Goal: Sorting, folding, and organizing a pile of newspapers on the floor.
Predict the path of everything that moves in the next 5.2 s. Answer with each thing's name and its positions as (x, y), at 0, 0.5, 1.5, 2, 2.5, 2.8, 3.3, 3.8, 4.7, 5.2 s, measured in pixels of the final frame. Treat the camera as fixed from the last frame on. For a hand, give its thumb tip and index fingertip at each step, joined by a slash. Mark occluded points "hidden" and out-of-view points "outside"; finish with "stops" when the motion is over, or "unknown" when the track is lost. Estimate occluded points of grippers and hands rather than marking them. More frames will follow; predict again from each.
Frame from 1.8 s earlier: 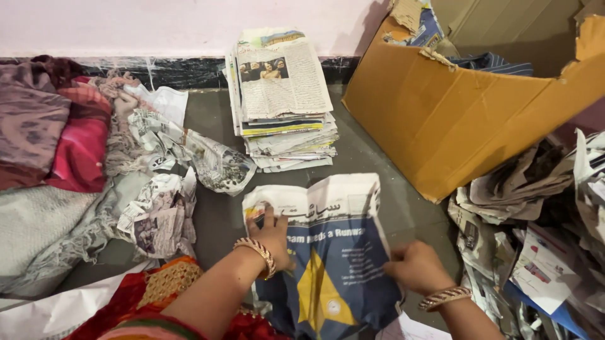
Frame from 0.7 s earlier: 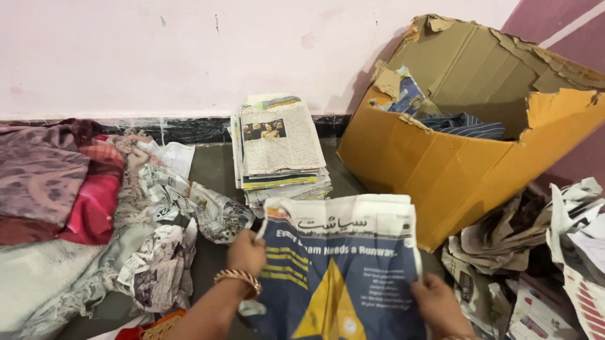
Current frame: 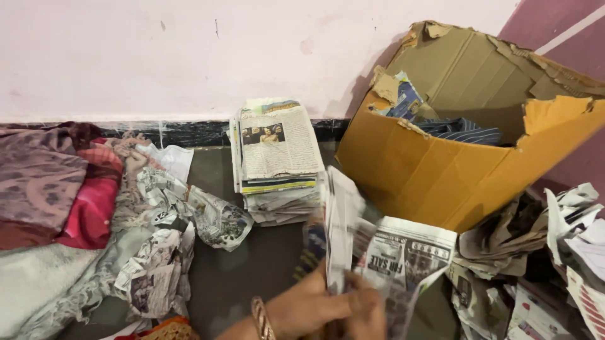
newspaper with blue advertisement cover: (388, 264) (397, 319) (373, 332) outside stops
black-and-white classifieds newspaper sheet: hidden (349, 223) (275, 281) (257, 284) (263, 299) (273, 301) (270, 295) outside (366, 319) (362, 303)
left hand: (366, 296)/(366, 267) (298, 231)/(303, 227) (208, 263)/(197, 263) outside/(313, 303) outside/(323, 274) outside/(319, 262) (353, 311)/(361, 287) (364, 332)/(388, 318) (312, 275)/(305, 223) (304, 265)/(311, 253)
right hand: (357, 305)/(354, 279) (414, 273)/(469, 251) (469, 328)/(482, 314) (512, 315)/(532, 306) outside/(340, 317) (349, 305)/(363, 284) (381, 315)/(377, 300) (384, 338)/(386, 316) (455, 301)/(444, 288) (455, 299)/(433, 306)

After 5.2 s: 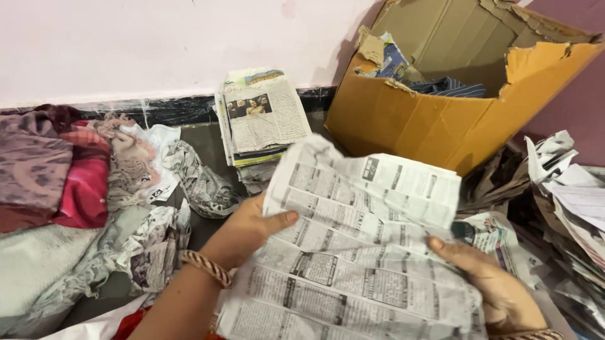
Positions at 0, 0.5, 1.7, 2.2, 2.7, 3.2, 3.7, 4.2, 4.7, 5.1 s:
black-and-white classifieds newspaper sheet: (354, 250) (357, 228) (331, 233) (362, 236) (361, 235) (355, 247) (353, 253) (347, 253) (345, 257) (335, 257)
left hand: (298, 219)/(304, 209) (276, 201)/(287, 193) (326, 222)/(318, 199) (348, 245)/(333, 214) (327, 217)/(307, 229) (338, 231)/(334, 228) (320, 213)/(316, 226) (319, 215)/(315, 207) (328, 228)/(329, 214) (314, 216)/(319, 217)
right hand: (440, 239)/(421, 248) (446, 238)/(431, 230) (402, 254)/(388, 224) (386, 240)/(377, 238) (403, 230)/(378, 238) (361, 254)/(370, 238) (417, 227)/(386, 237) (349, 262)/(359, 239) (360, 269)/(361, 241) (353, 263)/(354, 238)

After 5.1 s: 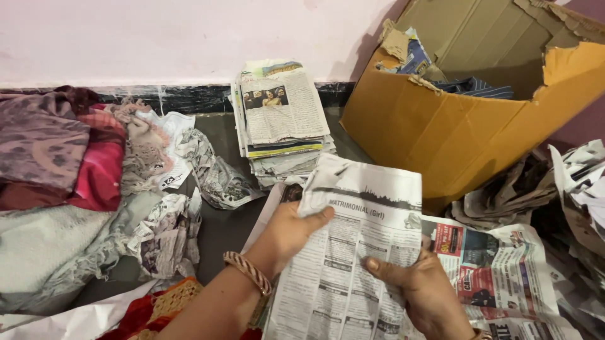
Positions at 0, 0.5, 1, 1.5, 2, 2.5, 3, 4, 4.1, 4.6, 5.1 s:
black-and-white classifieds newspaper sheet: (350, 255) (329, 268) (347, 299) (297, 229) (340, 251) (323, 262) (352, 259) (364, 285) (354, 281) (385, 242) (356, 228)
left hand: (332, 213)/(335, 214) (303, 190)/(309, 200) (395, 268)/(411, 213) (271, 156)/(276, 166) (342, 239)/(332, 181) (328, 216)/(342, 215) (338, 237)/(340, 221) (357, 252)/(351, 259) (343, 246)/(344, 244) (363, 239)/(358, 224) (334, 210)/(330, 202)
right hand: (369, 263)/(370, 238) (347, 290)/(342, 260) (355, 284)/(354, 272) (357, 282)/(360, 297) (398, 239)/(391, 238) (371, 256)/(366, 261) (404, 252)/(411, 253) (383, 265)/(379, 254) (388, 264)/(381, 249) (426, 225)/(443, 206) (362, 264)/(366, 244)

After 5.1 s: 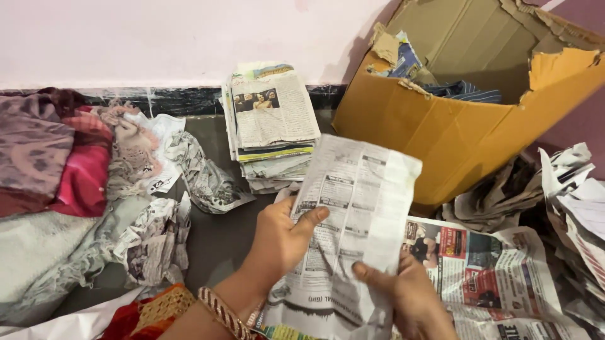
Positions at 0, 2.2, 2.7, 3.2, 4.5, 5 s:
black-and-white classifieds newspaper sheet: (350, 231) (385, 181) (331, 219) (296, 243) (300, 253) (309, 260)
left hand: (327, 213)/(324, 206) (318, 228)/(309, 241) (289, 193)/(284, 209) (280, 260)/(280, 249) (308, 264)/(302, 234) (311, 260)/(290, 222)

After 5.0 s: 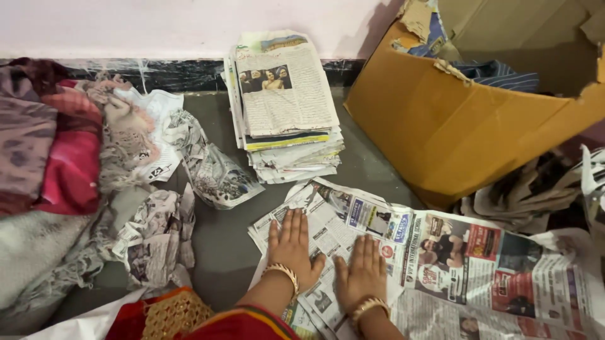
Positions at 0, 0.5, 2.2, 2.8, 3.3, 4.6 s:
newspaper with blue advertisement cover: (411, 279) (411, 279) (411, 279) (411, 279) (411, 279) (373, 274)
black-and-white classifieds newspaper sheet: (321, 260) (306, 241) (364, 168) (285, 80) stops
left hand: (322, 256)/(299, 215) (352, 254)/(352, 225) (253, 184)/(224, 171) (255, 175)/(223, 160) (283, 209)/(258, 194) (307, 192)/(297, 198)
right hand: (340, 258)/(364, 237) (349, 273)/(370, 247) (455, 200)/(454, 190) (319, 87)/(323, 82) (399, 172)/(412, 153) outside

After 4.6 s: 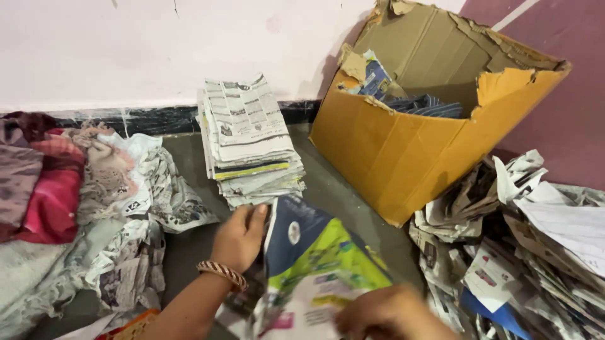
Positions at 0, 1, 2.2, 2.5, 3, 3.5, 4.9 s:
newspaper with blue advertisement cover: (317, 274) (346, 213) (379, 226) (375, 224) (362, 219) (361, 218) (329, 264)
left hand: (265, 210)/(259, 217) (304, 266)/(320, 266) (377, 291)/(324, 202) (350, 262)/(327, 217) (343, 253)/(333, 236) (319, 228)/(316, 211) (227, 169)/(234, 173)
right hand: (360, 336)/(364, 336) (398, 275)/(417, 211) (412, 264)/(427, 247) (403, 260)/(398, 235) (396, 253)/(377, 226) (382, 254)/(366, 226) (407, 275)/(397, 270)

